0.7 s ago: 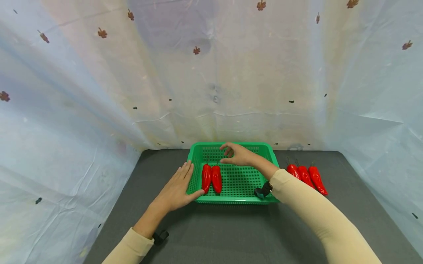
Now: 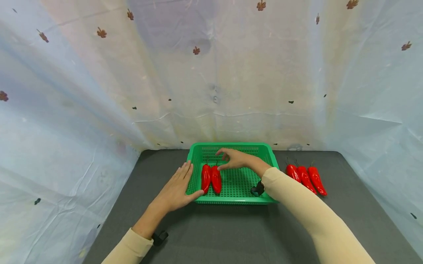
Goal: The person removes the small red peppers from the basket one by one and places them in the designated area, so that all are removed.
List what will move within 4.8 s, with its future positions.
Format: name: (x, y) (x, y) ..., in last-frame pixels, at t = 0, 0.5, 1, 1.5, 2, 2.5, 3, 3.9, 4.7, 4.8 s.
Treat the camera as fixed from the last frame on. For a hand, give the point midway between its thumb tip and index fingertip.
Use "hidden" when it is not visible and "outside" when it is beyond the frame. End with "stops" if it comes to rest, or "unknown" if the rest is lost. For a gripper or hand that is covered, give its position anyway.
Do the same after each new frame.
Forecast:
small red pepper: (216, 180) (216, 180) (216, 179) (217, 179) (219, 180) (223, 176) (229, 168) (248, 164) (284, 160) (289, 160)
right hand: (214, 163) (214, 168) (212, 172) (212, 174) (214, 176) (215, 168) (220, 160) (240, 154) (280, 151) (286, 151)

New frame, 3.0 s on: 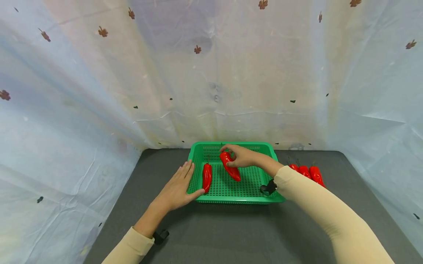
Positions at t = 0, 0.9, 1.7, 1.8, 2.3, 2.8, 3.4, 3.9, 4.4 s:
small red pepper: (230, 167) (249, 164) (285, 160) (290, 160) (313, 165) (325, 171) (329, 178) stops
right hand: (221, 159) (241, 154) (281, 151) (287, 151) (310, 156) (324, 161) (327, 169) stops

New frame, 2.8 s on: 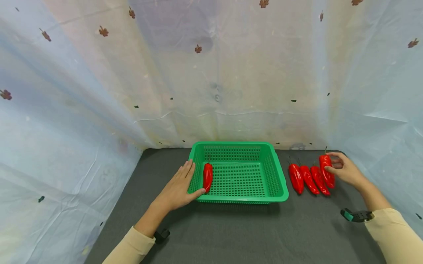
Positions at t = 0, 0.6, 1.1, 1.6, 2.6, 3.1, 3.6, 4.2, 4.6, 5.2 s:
small red pepper: (327, 171) (330, 178) stops
right hand: (325, 161) (328, 169) (327, 170) (327, 170) (327, 170) (323, 158) (301, 145) (272, 137) (254, 137) (234, 142)

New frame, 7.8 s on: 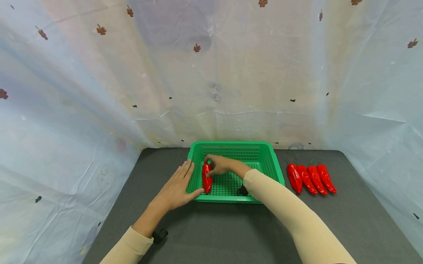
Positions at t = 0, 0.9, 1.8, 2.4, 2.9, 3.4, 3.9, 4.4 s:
small red pepper: (207, 178) (206, 177) (215, 159) (237, 151) (257, 150) (280, 149) (306, 153) (320, 162)
right hand: (202, 169) (202, 167) (211, 148) (234, 139) (257, 138) (281, 137) (307, 142) (322, 152)

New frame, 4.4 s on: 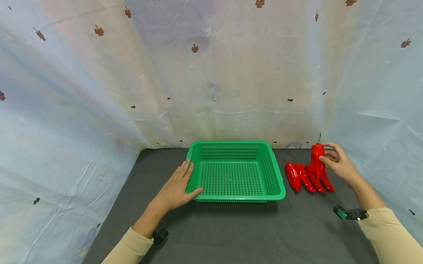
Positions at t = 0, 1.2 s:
small red pepper: (317, 161) (334, 175)
right hand: (319, 151) (334, 166)

